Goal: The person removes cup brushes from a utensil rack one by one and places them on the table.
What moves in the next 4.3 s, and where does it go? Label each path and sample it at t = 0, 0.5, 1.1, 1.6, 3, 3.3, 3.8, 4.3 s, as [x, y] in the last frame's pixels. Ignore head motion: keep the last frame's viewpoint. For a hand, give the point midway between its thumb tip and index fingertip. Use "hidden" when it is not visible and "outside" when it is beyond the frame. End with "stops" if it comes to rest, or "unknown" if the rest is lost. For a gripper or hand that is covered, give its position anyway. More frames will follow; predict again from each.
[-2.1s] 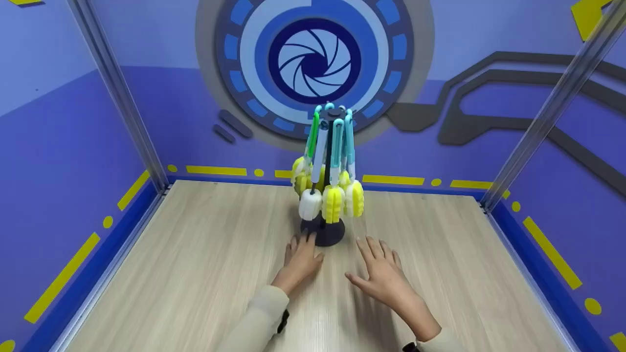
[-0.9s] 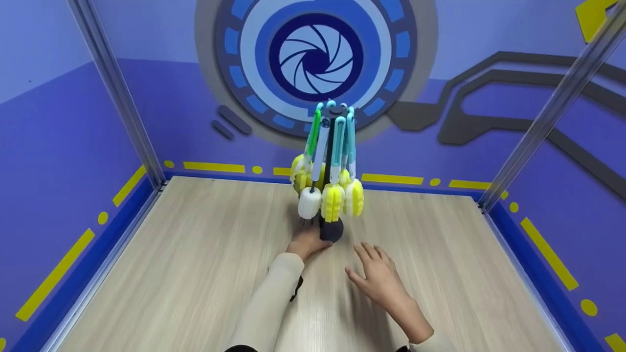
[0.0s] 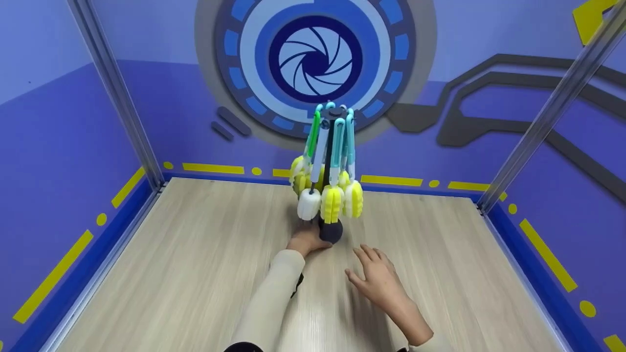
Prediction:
right hand: [355, 262] [359, 249] [367, 218] [366, 197] [353, 171] stops

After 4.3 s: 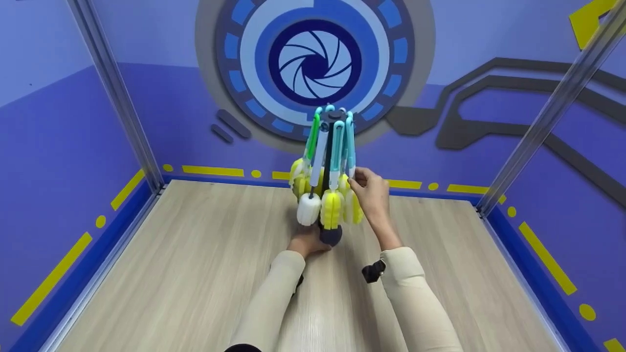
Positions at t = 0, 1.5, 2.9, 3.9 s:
yellow sponge brush with solid blue handle: [352, 168] [364, 166] [374, 185] [377, 205]
right hand: [353, 178] [365, 172] [376, 190] [378, 211]

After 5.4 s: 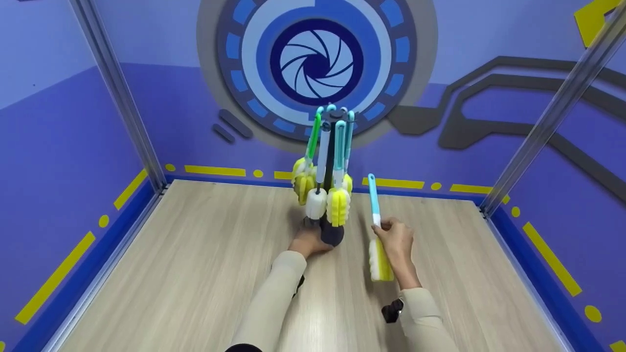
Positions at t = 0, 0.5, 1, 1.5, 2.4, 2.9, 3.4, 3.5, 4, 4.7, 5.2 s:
yellow sponge brush with solid blue handle: [378, 224] [371, 231] [368, 236] [367, 241] [364, 242] [364, 242] [362, 247] stops
right hand: [379, 229] [374, 233] [372, 236] [371, 241] [367, 241] [367, 240] [365, 220] [364, 215] [359, 199] [342, 175] [339, 171]

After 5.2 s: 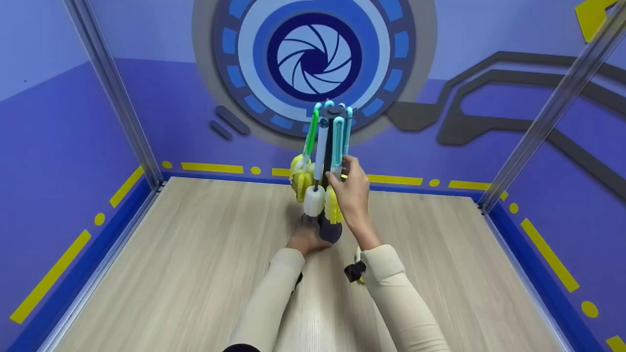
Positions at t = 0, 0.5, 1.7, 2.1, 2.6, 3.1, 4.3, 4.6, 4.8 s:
yellow sponge brush with slotted teal handle: [336, 170] [336, 170] [337, 173] [338, 173] [342, 175] [345, 177] [354, 183] [357, 184] [359, 187]
right hand: [337, 168] [337, 168] [339, 171] [340, 171] [344, 173] [347, 175] [355, 182] [358, 183] [360, 186]

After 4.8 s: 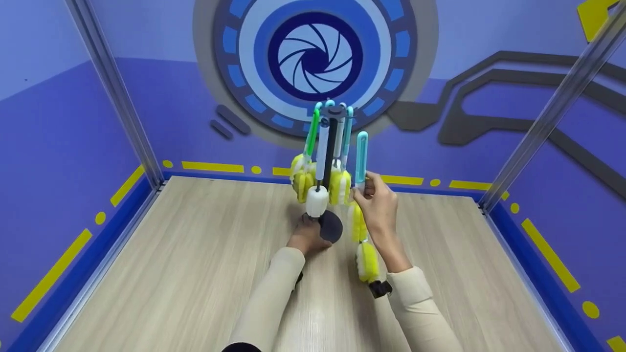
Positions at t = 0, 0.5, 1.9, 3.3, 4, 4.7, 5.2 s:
yellow sponge brush with slotted teal handle: [360, 187] [369, 196] [387, 211] [390, 234] [389, 234] [384, 235] [379, 234]
right hand: [361, 186] [370, 193] [387, 208] [393, 226] [391, 226] [387, 229] [383, 227]

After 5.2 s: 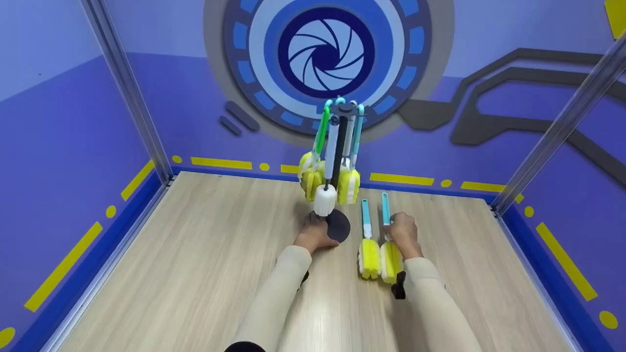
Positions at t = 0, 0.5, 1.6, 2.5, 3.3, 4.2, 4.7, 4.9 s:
right hand: [391, 228] [392, 234] [391, 238] [390, 235] [383, 210] [361, 173] [356, 160] [355, 159]

